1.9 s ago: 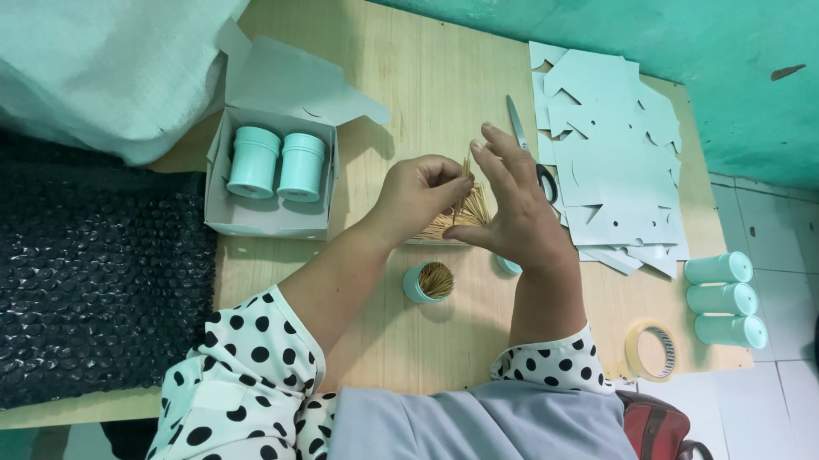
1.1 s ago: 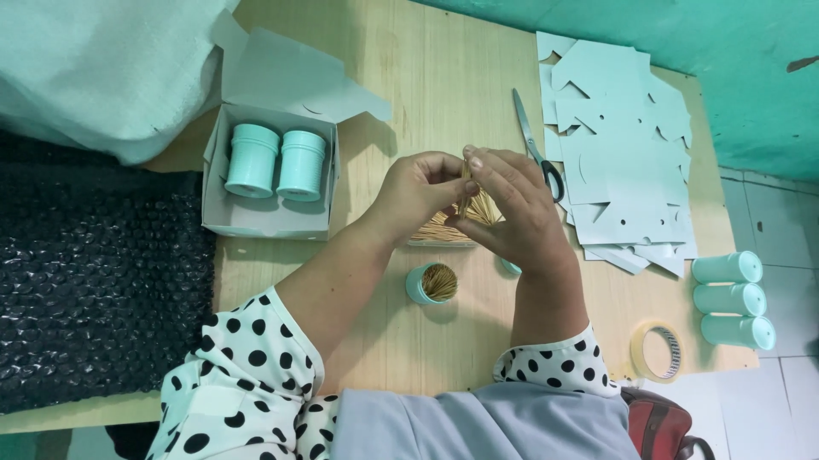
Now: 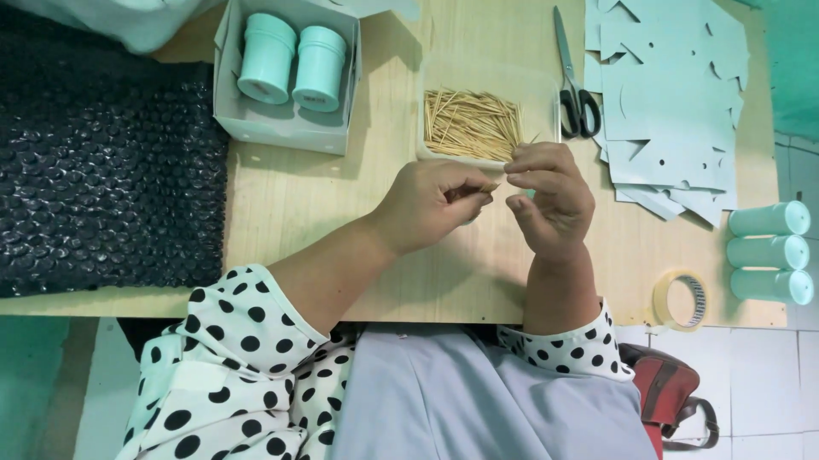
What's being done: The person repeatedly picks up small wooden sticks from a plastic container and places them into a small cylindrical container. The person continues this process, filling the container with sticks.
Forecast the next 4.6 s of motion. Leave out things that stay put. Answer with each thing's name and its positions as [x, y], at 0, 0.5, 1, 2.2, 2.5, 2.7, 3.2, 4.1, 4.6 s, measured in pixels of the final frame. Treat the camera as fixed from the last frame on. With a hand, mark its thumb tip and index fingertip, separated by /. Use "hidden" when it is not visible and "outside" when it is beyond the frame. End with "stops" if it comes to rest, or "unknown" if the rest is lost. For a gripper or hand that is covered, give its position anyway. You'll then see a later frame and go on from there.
small bunch of wooden toothpicks: [491, 187] [490, 194] [480, 194] [464, 198] [464, 196] [463, 197] hidden hidden hidden
left hand: [486, 196]/[495, 192] [490, 200]/[496, 197] [481, 194]/[480, 196] [446, 183]/[458, 192] [441, 183]/[452, 192] [442, 184]/[449, 193] [450, 123]/[452, 139] [457, 115]/[457, 123] [503, 108]/[500, 99]
right hand: [509, 198]/[510, 178] [490, 196]/[498, 193] [478, 191]/[485, 192] [506, 194]/[474, 197] [505, 194]/[473, 197] [499, 192]/[469, 197] [509, 139]/[522, 142] [506, 137]/[513, 136] [504, 121]/[504, 115]

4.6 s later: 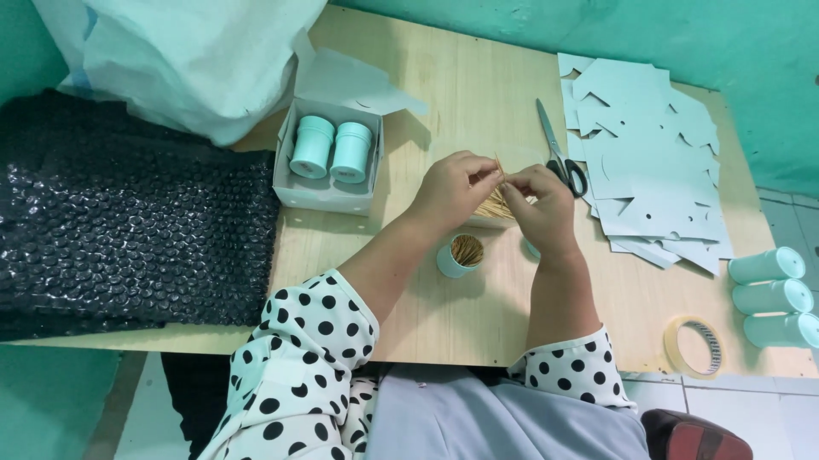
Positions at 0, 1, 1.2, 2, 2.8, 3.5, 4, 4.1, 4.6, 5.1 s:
small bunch of wooden toothpicks: [500, 171] [511, 179] [513, 178] [502, 179] [499, 203] [476, 237] [478, 236] [480, 239] [475, 239] hidden
left hand: [500, 176]/[498, 170] [505, 185]/[513, 183] [507, 184]/[517, 179] [504, 185]/[506, 183] [502, 214]/[508, 209] [461, 241]/[471, 243] [455, 227]/[472, 234] [457, 226]/[472, 238] [461, 227]/[463, 243] [468, 187]/[487, 186]
right hand: [503, 186]/[503, 181] [514, 179]/[514, 174] [514, 181]/[514, 175] [477, 209]/[509, 159] [499, 204]/[503, 194] [475, 240]/[482, 241] [479, 237]/[478, 236] [489, 233]/[483, 233] [485, 240]/[476, 243] [499, 191]/[488, 200]

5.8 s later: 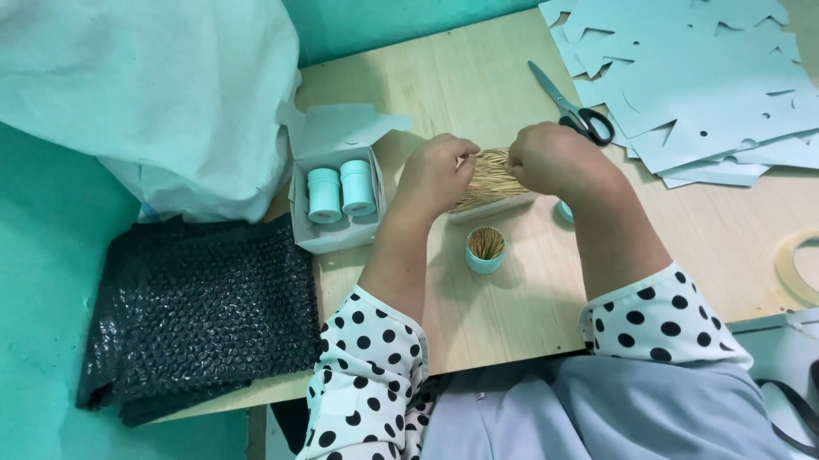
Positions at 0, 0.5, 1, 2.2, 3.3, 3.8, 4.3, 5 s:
small bunch of wooden toothpicks: [471, 157] [471, 163] [450, 167] [450, 173] [497, 208] stops
left hand: [470, 157]/[479, 148] [463, 167]/[468, 158] [442, 169]/[443, 165] [460, 171]/[465, 176] [503, 209]/[504, 212] [506, 217]/[508, 214] [502, 210]/[503, 211] [501, 218]/[502, 214]
right hand: [523, 171]/[526, 171] [511, 171]/[514, 166] [533, 163]/[536, 156] [482, 214]/[491, 174] [475, 241]/[499, 166] [479, 241]/[492, 177] [480, 235]/[499, 171] [478, 249]/[491, 180]

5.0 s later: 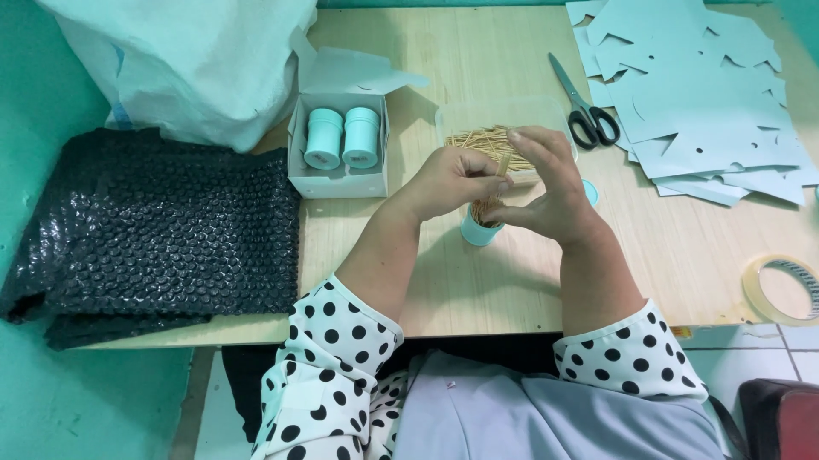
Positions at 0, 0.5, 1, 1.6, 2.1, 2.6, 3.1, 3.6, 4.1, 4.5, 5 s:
small bunch of wooden toothpicks: [500, 176] [503, 192] [493, 213] [487, 211] hidden hidden hidden hidden hidden hidden hidden
left hand: [506, 186]/[506, 182] [507, 197]/[507, 199] [476, 209]/[491, 210] [456, 219]/[480, 211] [448, 210]/[480, 200] [451, 214]/[482, 209] [452, 203]/[482, 195] [489, 153]/[478, 164] [485, 155]/[464, 167] stops
right hand: [479, 211]/[510, 137] [507, 178]/[510, 171] [499, 201]/[502, 200] [489, 207]/[492, 205] [504, 203]/[494, 190] [503, 230]/[494, 212] [517, 182]/[514, 165] [499, 167]/[506, 161] [500, 163]/[506, 158] [505, 169]/[508, 162] [505, 158]/[510, 153]

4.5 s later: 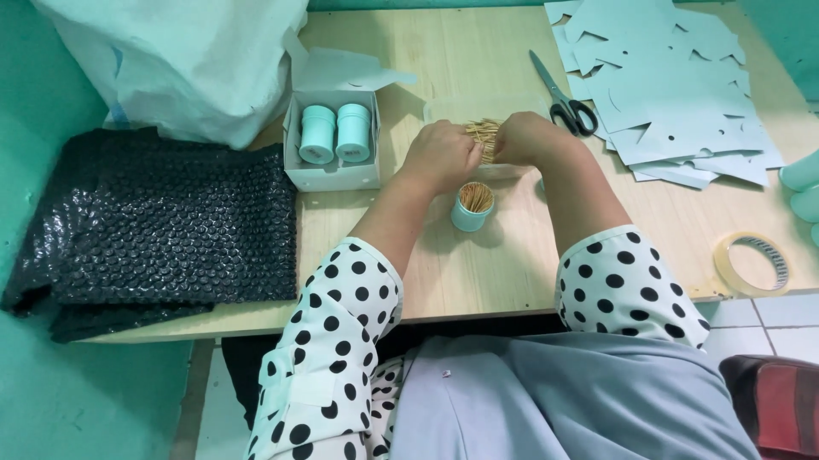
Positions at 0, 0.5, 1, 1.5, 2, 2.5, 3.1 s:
small bunch of wooden toothpicks: hidden [492, 136] [513, 119] [490, 130] [491, 129] [485, 151] [452, 180]
left hand: [478, 145]/[460, 161] [475, 145]/[460, 160] [476, 144]/[472, 154] [485, 134]/[488, 125] [489, 135]/[491, 133] [480, 148]/[484, 141] [455, 182]/[458, 179]
right hand: [497, 163]/[499, 157] [496, 152]/[501, 148] [521, 130]/[517, 124] [500, 139]/[492, 138] [492, 142]/[487, 144] [485, 161]/[483, 156] [443, 218]/[458, 175]

